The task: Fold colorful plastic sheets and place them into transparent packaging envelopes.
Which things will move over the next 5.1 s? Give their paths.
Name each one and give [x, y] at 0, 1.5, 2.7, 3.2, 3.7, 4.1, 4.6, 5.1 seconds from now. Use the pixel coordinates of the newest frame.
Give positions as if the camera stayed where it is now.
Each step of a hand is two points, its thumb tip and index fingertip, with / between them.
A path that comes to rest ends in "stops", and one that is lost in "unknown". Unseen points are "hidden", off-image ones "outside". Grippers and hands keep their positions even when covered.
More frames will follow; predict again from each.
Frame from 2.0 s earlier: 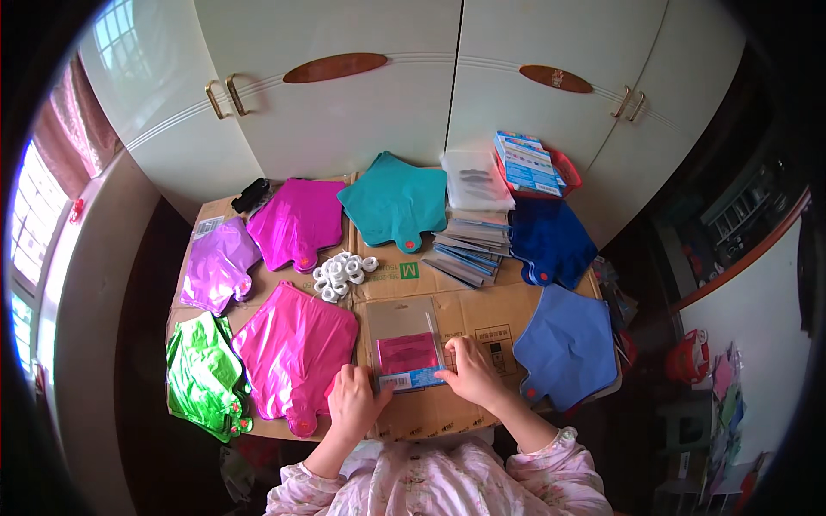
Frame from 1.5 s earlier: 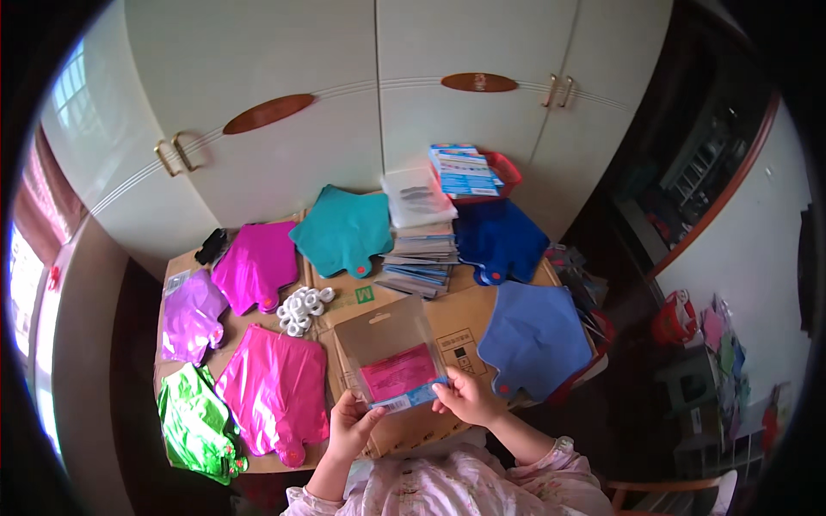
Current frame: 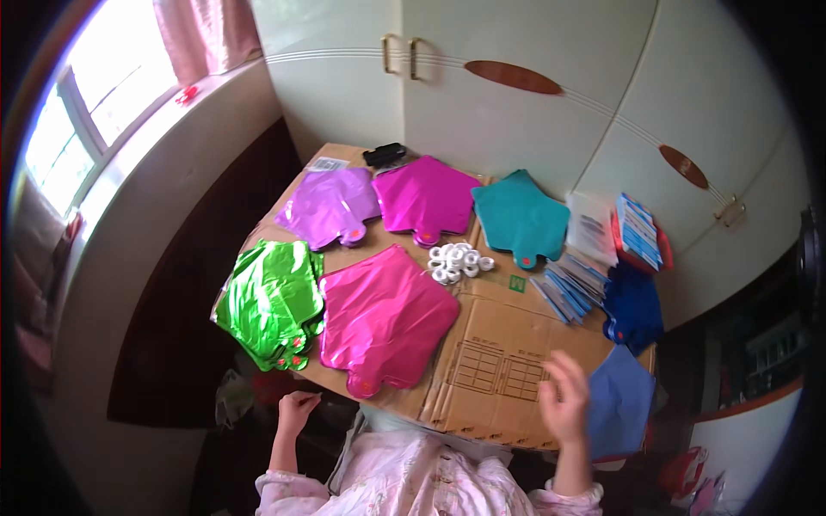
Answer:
pink star-shaped foil sheet: [385, 319] [382, 304] [552, 356] [605, 367] [644, 362] stops
light blue star-shaped foil sheet: [619, 402] [619, 402] [619, 402] [623, 403] [626, 405] [673, 433] [706, 350] [649, 315]
left hand: [317, 399]/[316, 395] [346, 362]/[343, 352] [461, 378]/[482, 366] [501, 382]/[520, 371] [567, 403]/[583, 392] [567, 404]/[587, 406] [570, 409]/[588, 401] [553, 361]/[567, 350]
right hand: [546, 384]/[548, 367] [349, 349]/[360, 349] [469, 407]/[478, 388] [577, 400]/[581, 403] [587, 405]/[587, 413] [711, 440]/[705, 442] [674, 324]/[674, 316] [604, 310]/[604, 312]

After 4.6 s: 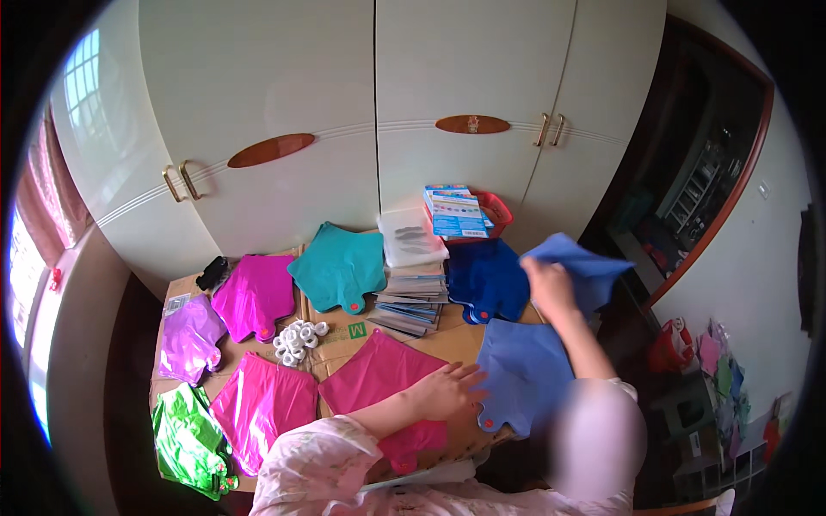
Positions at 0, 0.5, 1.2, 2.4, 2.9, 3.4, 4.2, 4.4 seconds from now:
light blue star-shaped foil sheet: [581, 271] [505, 278] [507, 276] [424, 373] [388, 393] stops
dark blue star-shaped foil sheet: [487, 277] [487, 277] [460, 286] [380, 371] [324, 393] [325, 388] hidden hidden
left hand: [470, 406]/[484, 390] [418, 380]/[427, 363] [436, 368]/[440, 352] [345, 402]/[341, 375] [354, 424]/[352, 403] [349, 413]/[357, 411] [351, 404]/[354, 419] [354, 409]/[350, 417]
right hand: [530, 271]/[526, 265] [459, 300]/[461, 301] [464, 287]/[472, 289] [396, 441]/[388, 430] [387, 466]/[377, 458] [394, 472]/[373, 454] [418, 452]/[405, 420] [418, 451]/[404, 419]

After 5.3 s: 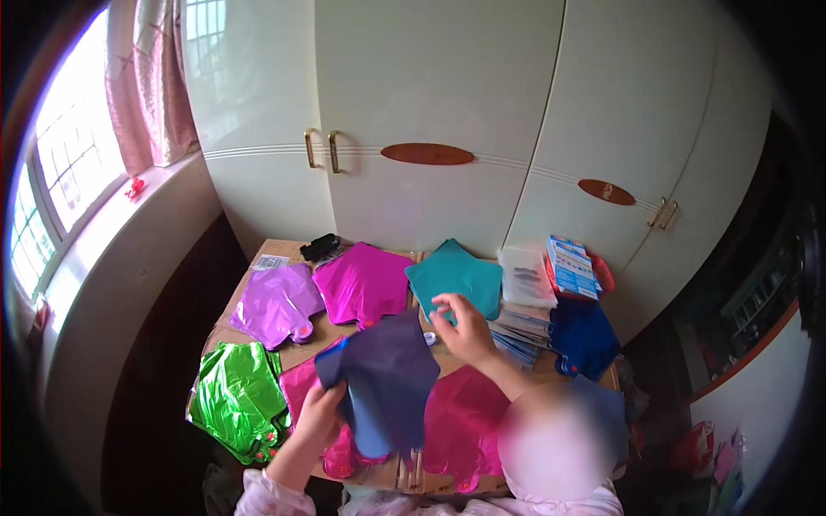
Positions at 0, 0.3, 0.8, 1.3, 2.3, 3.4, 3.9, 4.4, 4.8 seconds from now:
light blue star-shaped foil sheet: [385, 381] [411, 286] [448, 273] [445, 279] [461, 246] [344, 243] [359, 277] [364, 272] [369, 259]
dark blue star-shaped foil sheet: hidden hidden hidden hidden [452, 244] hidden hidden [335, 289] [343, 264]
teal star-shaped foil sheet: [456, 277] [456, 277] [456, 277] [456, 277] [456, 270] [371, 244] [387, 278] [388, 280] [358, 252]
magenta star-shaped foil sheet: [363, 283] [363, 283] [363, 283] [363, 283] [363, 283] [363, 283] [358, 297] [354, 312] [358, 302]
left hand: [341, 381]/[351, 377] [384, 284]/[396, 284] [423, 272]/[427, 276] [415, 286]/[413, 286] [436, 318]/[436, 314] [426, 331]/[432, 316] [329, 334]/[328, 330] [337, 319]/[341, 306] [344, 314]/[340, 313]
right hand: [429, 318]/[434, 300] [424, 356]/[420, 346] [458, 316]/[459, 314] [440, 324]/[446, 321] [479, 275]/[485, 272] [350, 284]/[350, 281] [350, 317]/[356, 315] [354, 307]/[359, 303] [359, 290]/[363, 288]

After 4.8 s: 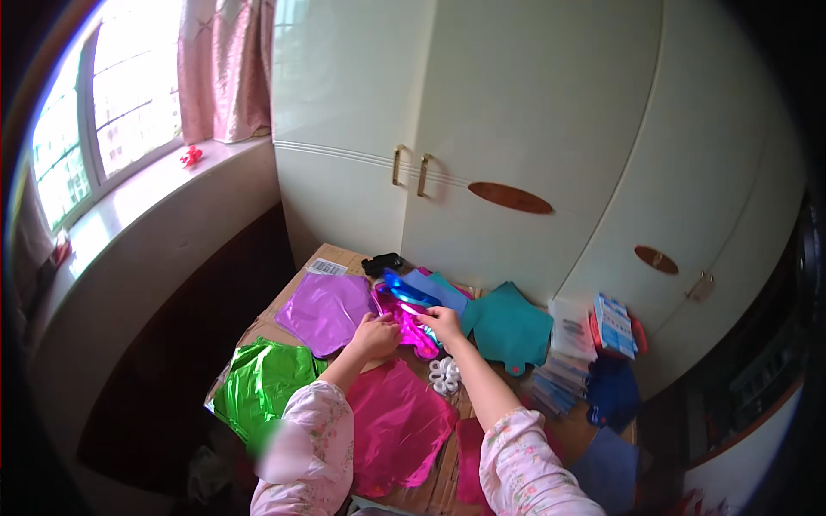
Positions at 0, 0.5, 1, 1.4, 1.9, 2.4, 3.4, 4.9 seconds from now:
light blue star-shaped foil sheet: [432, 289] [396, 273] [348, 252] [323, 313] [333, 299] [357, 289] [271, 390] [271, 389]
dark blue star-shaped foil sheet: [405, 289] hidden hidden hidden [311, 313] hidden hidden [234, 418]
teal star-shaped foil sheet: [445, 284] [569, 223] hidden hidden hidden hidden hidden hidden
magenta star-shaped foil sheet: [410, 328] [543, 248] [408, 261] [361, 294] [316, 326] hidden hidden hidden
lilac star-shaped foil sheet: [325, 311] [325, 311] [325, 311] [325, 311] [341, 344] [328, 313] hidden hidden
green star-shaped foil sheet: [265, 387] [265, 387] [265, 387] [265, 387] [265, 387] [265, 387] [265, 387] [289, 451]
left hand: [398, 337]/[393, 335] [415, 342]/[409, 330] [341, 338]/[329, 324] [310, 362]/[301, 351] [320, 349]/[320, 340] [334, 349]/[313, 316] [264, 415]/[257, 389] [268, 455]/[263, 444]
right hand: [417, 316]/[420, 316] [572, 240]/[569, 248] [368, 309]/[371, 309] [343, 352]/[346, 348] [339, 338]/[342, 332] [353, 318]/[356, 317] [287, 439]/[294, 439] [277, 439]/[278, 430]

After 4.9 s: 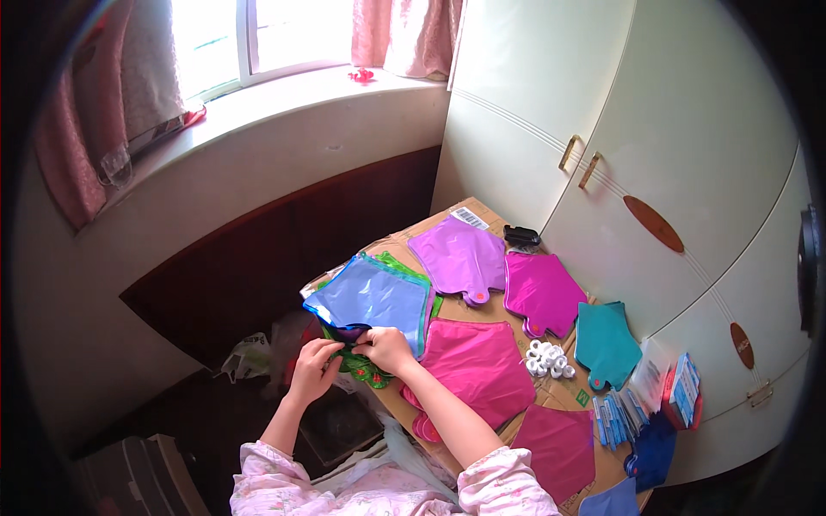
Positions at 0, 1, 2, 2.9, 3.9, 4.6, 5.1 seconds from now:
light blue star-shaped foil sheet: [374, 301] hidden [516, 433] [505, 469] [542, 453] [528, 455] [509, 473]
green star-shaped foil sheet: [361, 364] [404, 268] [627, 439] [618, 461] hidden hidden hidden
left hand: [339, 360]/[341, 347] [352, 343]/[332, 301] [486, 428]/[497, 431] [463, 465]/[470, 470] [500, 463]/[503, 455] [475, 499]/[476, 509] [458, 508]/outside
right hand: [355, 349]/[360, 341] [436, 284]/[438, 281] [483, 490]/[488, 484] [556, 479]/[568, 465] [584, 470]/[594, 462] [565, 454]/[583, 444] [560, 475]/[575, 462]

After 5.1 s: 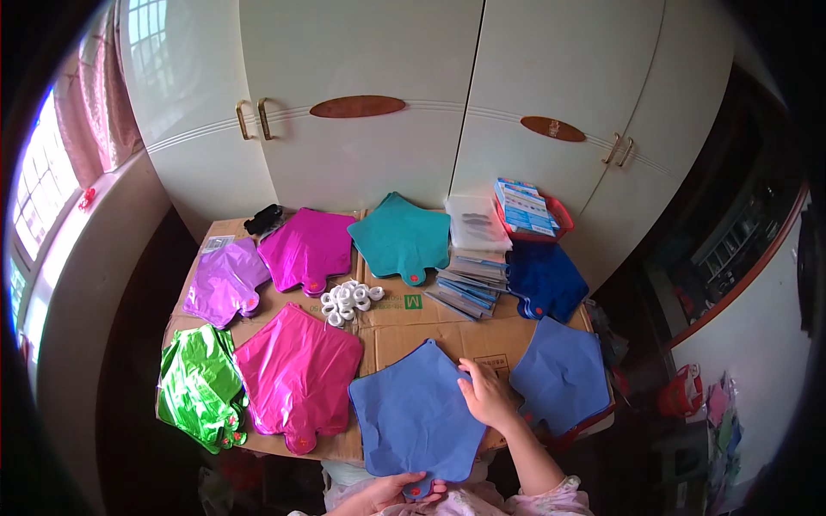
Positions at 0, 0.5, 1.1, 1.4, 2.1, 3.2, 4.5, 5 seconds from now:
light blue star-shaped foil sheet: [417, 415] [431, 417] [425, 415] [425, 411] [423, 381] [418, 363] [439, 366] [438, 366]
left hand: [416, 473]/[433, 480] [430, 477]/[440, 480] [425, 463]/[443, 477] [426, 461]/[441, 475] [432, 433]/[442, 441] [414, 416]/[423, 416] [412, 373]/[409, 367] [415, 374]/[411, 368]
right hand: [460, 381]/[464, 359] [420, 335]/[425, 339] [421, 336]/[432, 346] [415, 337]/[429, 343] [419, 306]/[427, 308] [403, 351]/[409, 323] [405, 355]/[400, 334] [417, 337]/[417, 332]

